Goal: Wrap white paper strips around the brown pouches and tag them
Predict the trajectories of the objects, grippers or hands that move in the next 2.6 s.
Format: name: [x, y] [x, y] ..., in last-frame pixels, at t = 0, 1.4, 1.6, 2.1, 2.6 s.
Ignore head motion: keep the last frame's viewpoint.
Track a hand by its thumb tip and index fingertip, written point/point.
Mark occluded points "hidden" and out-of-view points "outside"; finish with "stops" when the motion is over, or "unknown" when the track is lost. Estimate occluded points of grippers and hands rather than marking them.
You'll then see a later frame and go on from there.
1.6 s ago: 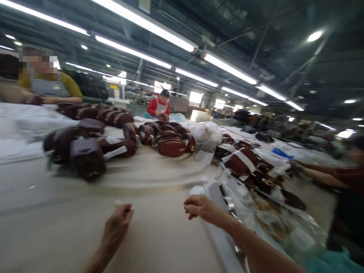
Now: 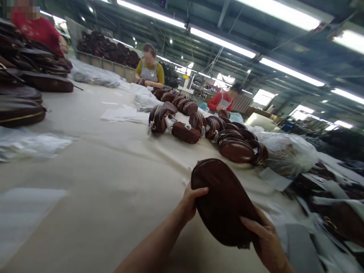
brown oval zippered pouch: [224, 202] outside outside outside outside
left hand: [208, 189]/[206, 179] outside/[191, 249] outside/[187, 261] outside outside/[227, 264]

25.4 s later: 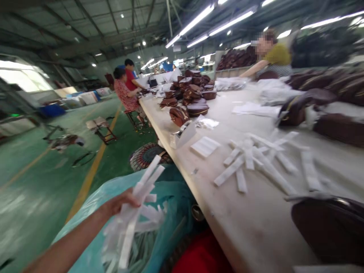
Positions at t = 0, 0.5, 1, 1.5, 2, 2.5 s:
bunch of white paper strips: hidden [256, 107] [313, 151] stops

